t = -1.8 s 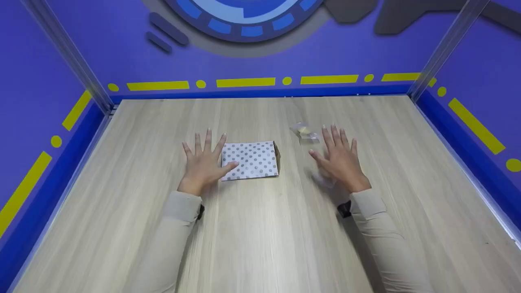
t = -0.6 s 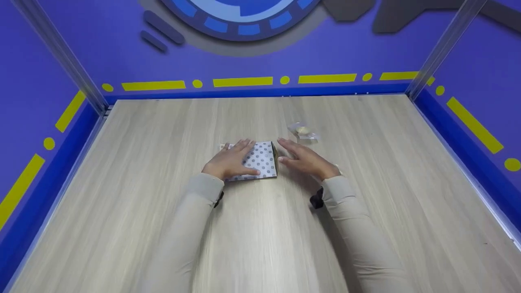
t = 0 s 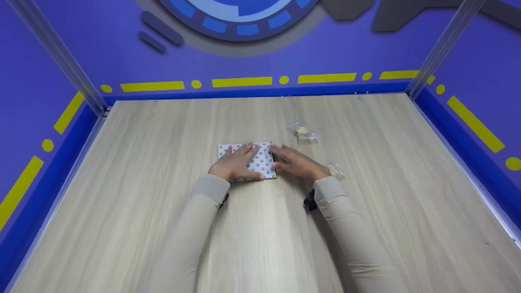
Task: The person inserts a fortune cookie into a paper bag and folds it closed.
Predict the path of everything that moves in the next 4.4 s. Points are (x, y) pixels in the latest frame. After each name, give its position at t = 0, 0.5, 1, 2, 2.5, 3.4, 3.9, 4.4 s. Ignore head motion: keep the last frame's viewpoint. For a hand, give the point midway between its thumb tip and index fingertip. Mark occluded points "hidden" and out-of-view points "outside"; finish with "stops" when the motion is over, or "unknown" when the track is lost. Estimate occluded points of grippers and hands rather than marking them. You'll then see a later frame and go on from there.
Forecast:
right hand: (275, 159) (277, 164) (278, 166) (277, 169) unknown

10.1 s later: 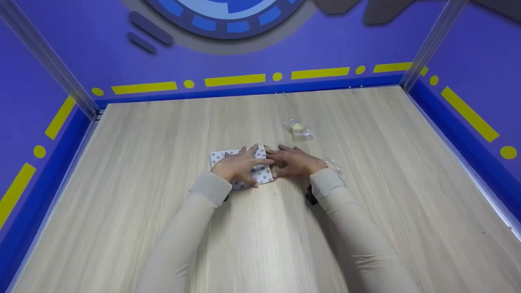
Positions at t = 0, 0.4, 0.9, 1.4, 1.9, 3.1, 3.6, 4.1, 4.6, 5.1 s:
left hand: (269, 177) (267, 176) (263, 173) stops
right hand: (271, 168) (271, 168) (272, 168) (274, 167) (274, 168) (300, 154) (318, 153) (330, 156) (331, 162) (332, 164)

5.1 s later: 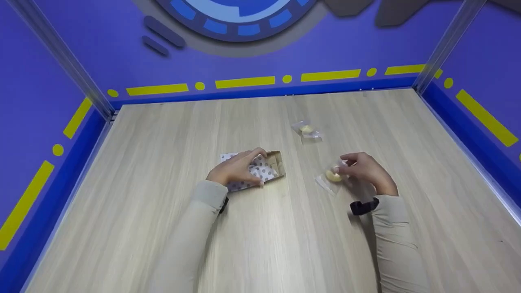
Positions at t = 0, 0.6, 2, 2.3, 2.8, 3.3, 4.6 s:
fortune cookie in clear wrapper: (333, 175) (333, 170) (318, 151) (312, 153) (303, 153) (293, 154) (278, 159)
right hand: (341, 167) (346, 162) (335, 149) (330, 152) (321, 151) (312, 151) (294, 157)

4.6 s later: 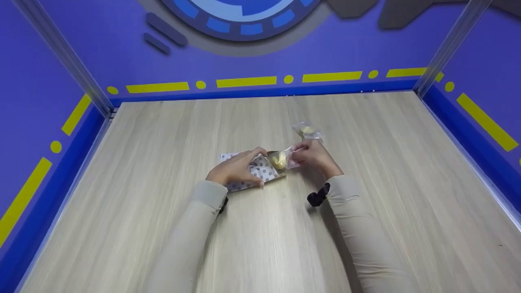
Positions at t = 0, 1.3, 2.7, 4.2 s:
right hand: (294, 158) (278, 162) (283, 153) (277, 145)

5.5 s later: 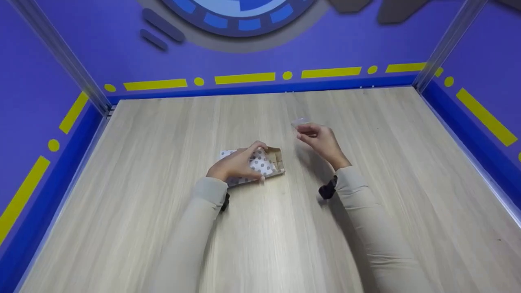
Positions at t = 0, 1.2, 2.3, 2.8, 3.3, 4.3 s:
right hand: (301, 135) (314, 133) (314, 135) (314, 133) (315, 131) (317, 138)

